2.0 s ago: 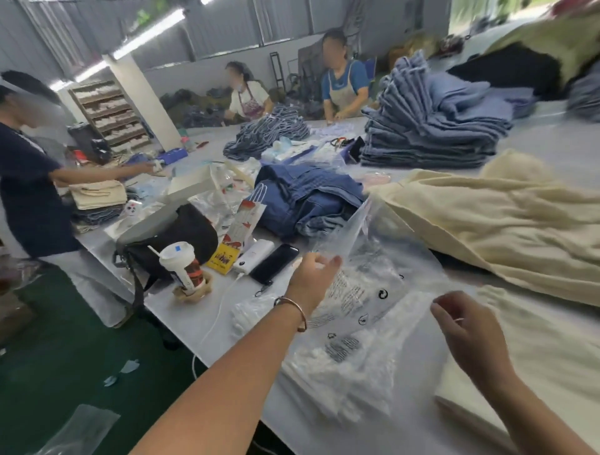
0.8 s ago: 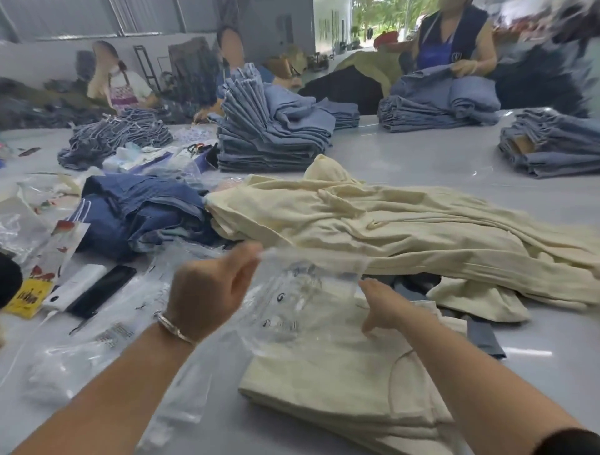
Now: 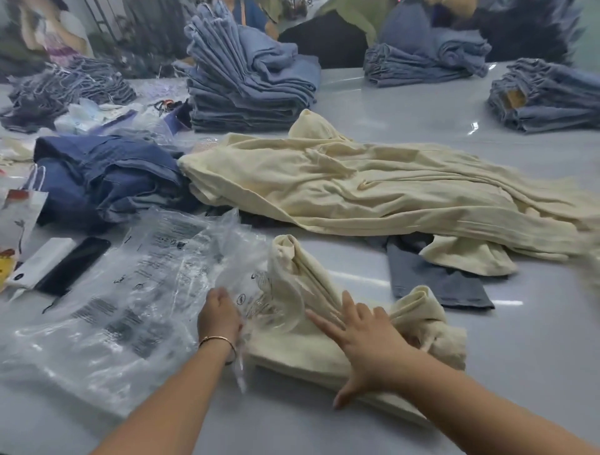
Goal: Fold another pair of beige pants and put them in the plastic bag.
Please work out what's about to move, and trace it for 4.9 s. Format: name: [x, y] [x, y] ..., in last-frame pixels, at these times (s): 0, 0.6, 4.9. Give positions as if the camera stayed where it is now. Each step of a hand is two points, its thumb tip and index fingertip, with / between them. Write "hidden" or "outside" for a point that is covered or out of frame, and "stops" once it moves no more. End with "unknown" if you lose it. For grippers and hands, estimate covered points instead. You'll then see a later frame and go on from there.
clear plastic bag: [248, 281] [212, 249] [315, 291]
beige pants: [347, 333] [364, 298] [306, 295]
left hand: [221, 290]/[231, 288] [218, 276]/[214, 266] [302, 415]/[326, 409]
right hand: [334, 401]/[309, 304] [356, 310]/[349, 278] [336, 372]/[355, 349]

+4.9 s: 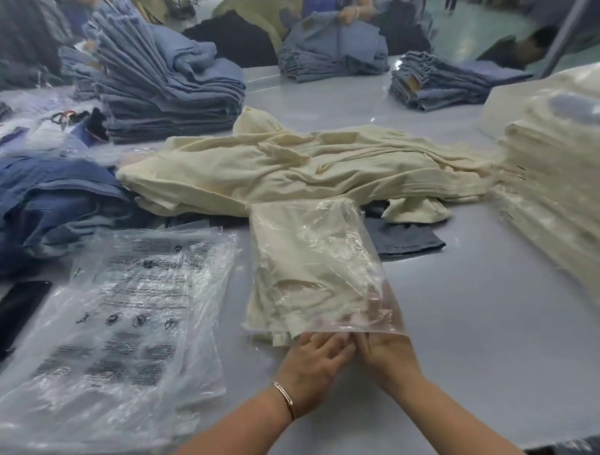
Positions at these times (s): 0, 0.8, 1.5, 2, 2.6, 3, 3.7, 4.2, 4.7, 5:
clear plastic bag: [314, 265] [318, 272] [322, 282] [317, 291] [311, 298] [308, 302] [308, 297] [317, 291] [317, 292] [352, 279]
beige pants: [309, 270] [318, 275] [325, 280] [321, 288] [317, 292] [314, 297] [314, 295] [319, 291] [320, 293] [355, 282]
left hand: [337, 371]/[353, 360] [310, 343]/[318, 317] [228, 366]/[233, 346] [243, 372]/[241, 375] [233, 388]/[230, 396] [228, 392]/[227, 402] [208, 375]/[210, 384] [262, 318]/[232, 325] [303, 305]/[278, 308] [329, 282]/[325, 286]
right hand: [352, 328]/[360, 305] [399, 320]/[408, 340] [408, 336]/[408, 328] [409, 344]/[390, 314] [242, 421]/[247, 429] [229, 400]/[234, 410] [418, 365]/[415, 372] [387, 295]/[404, 294] [345, 293]/[348, 301] [386, 284]/[386, 272]

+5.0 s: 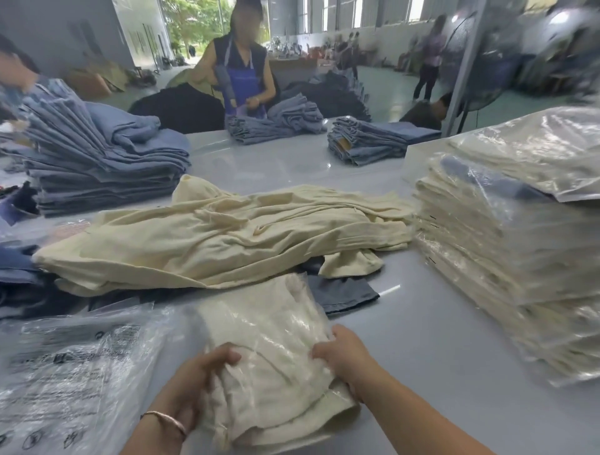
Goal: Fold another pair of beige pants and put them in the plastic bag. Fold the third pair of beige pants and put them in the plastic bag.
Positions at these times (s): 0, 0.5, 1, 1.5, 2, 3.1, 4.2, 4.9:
clear plastic bag: [272, 356] [502, 123] outside [485, 135] stops
beige pants: [274, 359] [507, 128] outside [487, 137] stops
beige pants: [239, 239] [239, 239] [239, 239] [239, 239] [239, 239] [241, 239] [288, 309] [213, 421]
left hand: [244, 365]/[247, 366] [505, 138]/[472, 123] [571, 153]/[531, 152] [464, 213]/[463, 214] [159, 352]/[166, 359] [114, 257]/[79, 279] [134, 366]/[134, 362] outside
right hand: [311, 354]/[312, 339] [594, 119]/outside outside/[598, 128] [538, 152]/[526, 140] [262, 301]/[250, 280] [218, 260]/[209, 241] [218, 384]/[223, 379] [161, 363]/[183, 340]

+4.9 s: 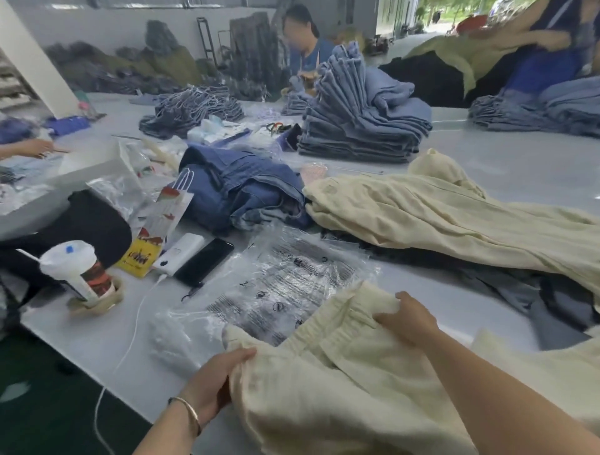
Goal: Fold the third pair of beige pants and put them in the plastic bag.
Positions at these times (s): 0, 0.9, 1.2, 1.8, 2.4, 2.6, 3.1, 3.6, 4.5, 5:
beige pants: [412, 399] [381, 324] [389, 326] [367, 320] [407, 335] [399, 329] [443, 341] [476, 369] [441, 368] [411, 337]
left hand: [259, 351]/[268, 356] [252, 320]/[243, 308] [259, 318]/[248, 319] [239, 316]/[214, 323] [277, 313]/[279, 299] [392, 375]/[397, 370] [450, 418]/[455, 396] [391, 389]/[395, 390] [417, 428]/[387, 366] [434, 336]/[447, 339]
right hand: [374, 315]/[392, 306] [304, 302]/[317, 280] [323, 294]/[317, 279] [302, 299]/[308, 273] [450, 384]/[458, 355] [556, 447]/[571, 421] outside outside outside outside

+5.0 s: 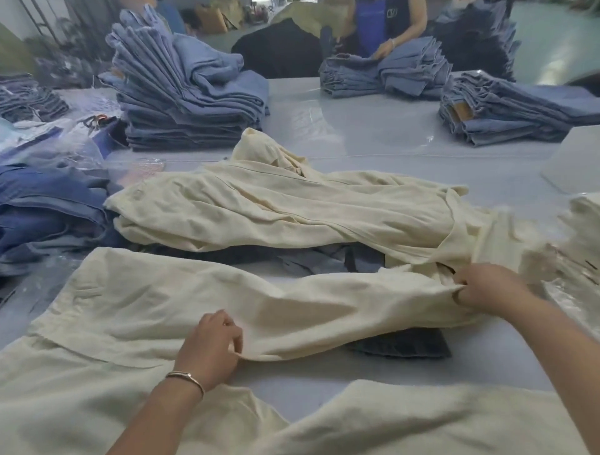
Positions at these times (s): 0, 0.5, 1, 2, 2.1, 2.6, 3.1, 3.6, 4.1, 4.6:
beige pants: [225, 352] [242, 354] [254, 344] [260, 332] [251, 334] [259, 341] [284, 377] [303, 368] [270, 418] outside
left hand: [233, 350]/[243, 350] [249, 283]/[252, 265] [257, 279]/[252, 276] [270, 288]/[273, 281] [259, 287]/[256, 287] [234, 232]/[244, 234] [224, 312]/[235, 316] [221, 341]/[229, 335] [199, 324]/[206, 335] [76, 260]/[103, 259]
right hand: [464, 294]/[470, 295] [448, 332]/[449, 327] [499, 321]/[492, 325] [472, 356]/[468, 335] [499, 336]/[500, 330] [512, 356]/[536, 360] [444, 364]/[436, 356] [441, 359]/[428, 351] [541, 308]/[532, 295] outside

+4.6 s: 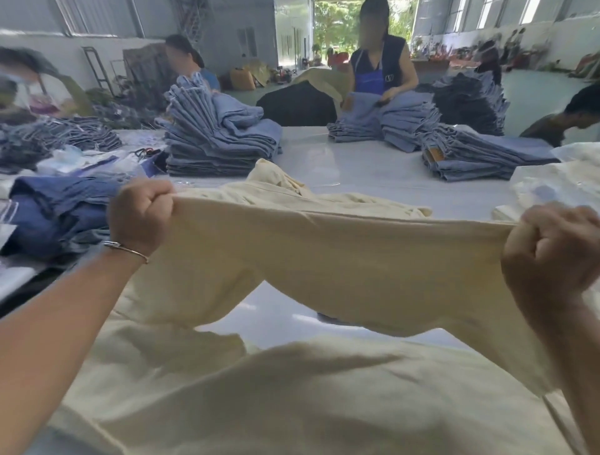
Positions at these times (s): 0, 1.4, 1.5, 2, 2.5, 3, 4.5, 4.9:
beige pants: [244, 300] [285, 310] [289, 322] [257, 325] [225, 309] [230, 304] [196, 368] [166, 371]
left hand: [164, 196]/[173, 203] [248, 312]/[255, 311] [257, 336]/[258, 337] [164, 299]/[173, 299] [122, 258]/[129, 254] [170, 255]/[181, 249] [4, 350]/[23, 341] [2, 355]/[23, 345]
right hand: [535, 229]/[523, 235] [463, 330]/[448, 308] [458, 335]/[440, 312] [338, 344]/[334, 303] [215, 268]/[218, 249] [247, 271]/[263, 259] outside outside

